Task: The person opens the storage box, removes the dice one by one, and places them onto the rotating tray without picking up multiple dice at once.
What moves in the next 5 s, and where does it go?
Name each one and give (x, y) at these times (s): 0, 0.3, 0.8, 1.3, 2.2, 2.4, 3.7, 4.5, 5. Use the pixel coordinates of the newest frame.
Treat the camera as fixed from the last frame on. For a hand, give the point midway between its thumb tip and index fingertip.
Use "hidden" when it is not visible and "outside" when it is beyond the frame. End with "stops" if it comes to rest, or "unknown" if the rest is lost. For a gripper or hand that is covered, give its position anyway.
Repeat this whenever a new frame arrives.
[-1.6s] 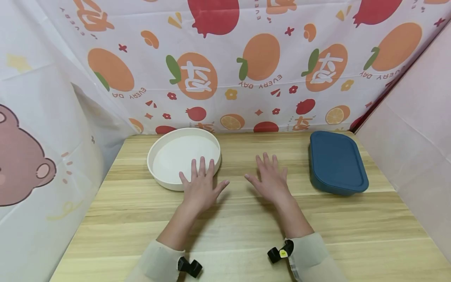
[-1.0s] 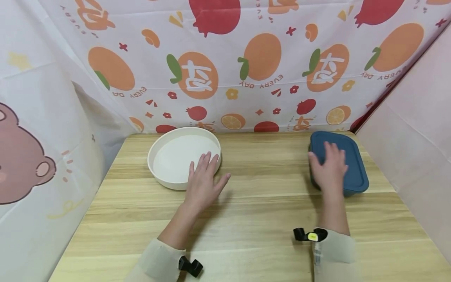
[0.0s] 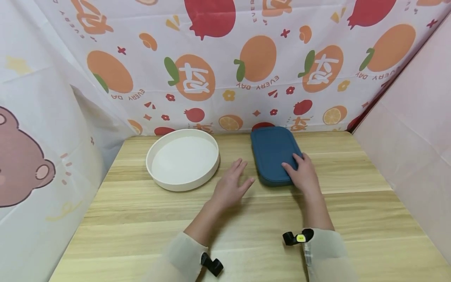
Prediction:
dark blue storage box: (276, 161) (263, 162) (260, 158) stops
dark blue box lid: (277, 154) (263, 154) (259, 150) (260, 150) (260, 148) (260, 149) (311, 150) (310, 153) (309, 154)
left hand: (239, 170) (239, 171) (231, 167) (229, 168) (231, 171) (232, 173) stops
right hand: (278, 158) (261, 160) (235, 176) (235, 177) (238, 173) (238, 173) (325, 165) (330, 170) (299, 153)

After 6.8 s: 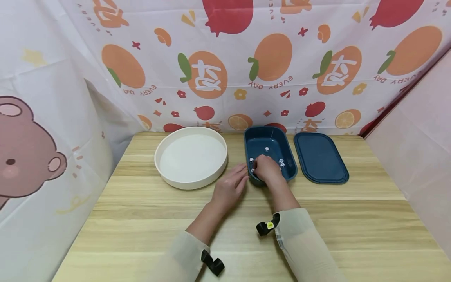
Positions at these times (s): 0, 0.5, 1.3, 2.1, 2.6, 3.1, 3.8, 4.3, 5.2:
small white die: (253, 170) (253, 168) (254, 165) (254, 162) (236, 156) (204, 164) (200, 170) stops
left hand: (236, 174) (180, 171) (164, 181) stops
right hand: (242, 171) (242, 169) (241, 167) (241, 162) (224, 155) (191, 164) (188, 171) (187, 172) (198, 164)

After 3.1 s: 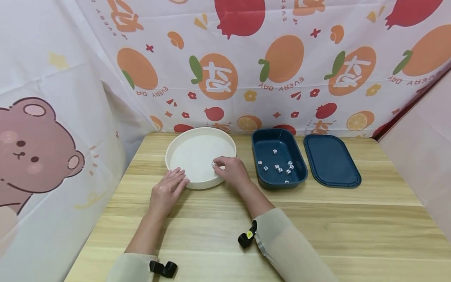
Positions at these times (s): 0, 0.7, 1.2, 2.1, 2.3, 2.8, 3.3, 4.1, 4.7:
right hand: (201, 164) (197, 171) (197, 172) (207, 164) (220, 157) (256, 154) (254, 167) stops

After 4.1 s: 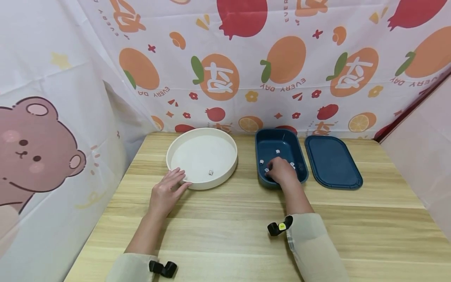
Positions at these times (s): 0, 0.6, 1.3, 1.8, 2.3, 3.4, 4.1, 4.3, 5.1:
small white die: (267, 170) (267, 170) (266, 172) (265, 163) (239, 154) (207, 170) (207, 173) stops
right hand: (255, 172) (255, 171) (253, 173) (252, 163) (226, 154) (194, 172) (193, 176) (193, 175) (204, 165)

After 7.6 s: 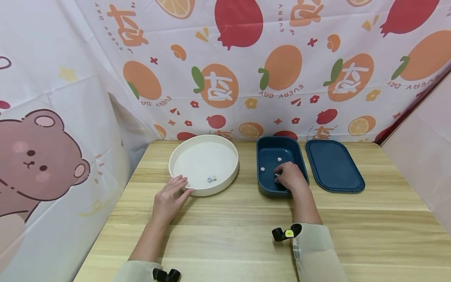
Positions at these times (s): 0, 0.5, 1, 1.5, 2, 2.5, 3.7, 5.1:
small white die: (277, 175) (276, 176) (275, 168) (269, 163) (232, 164) (210, 171) (203, 182) (206, 182)
right hand: (263, 177) (264, 176) (262, 168) (255, 162) (220, 163) (197, 171) (189, 184) (201, 170)

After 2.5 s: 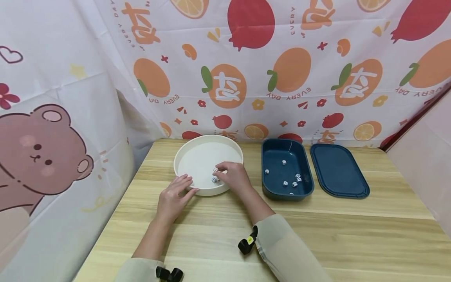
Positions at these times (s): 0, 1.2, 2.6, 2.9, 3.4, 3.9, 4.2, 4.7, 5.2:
small white die: (216, 170) (208, 181) stops
small white die: (285, 183) (285, 183) (285, 183) (285, 183) (285, 183) (285, 183) (283, 183) (278, 184) (274, 182)
right hand: (202, 170) (194, 182) (206, 169) (225, 163) (263, 159) (273, 178) (269, 184) (265, 185) (262, 180)

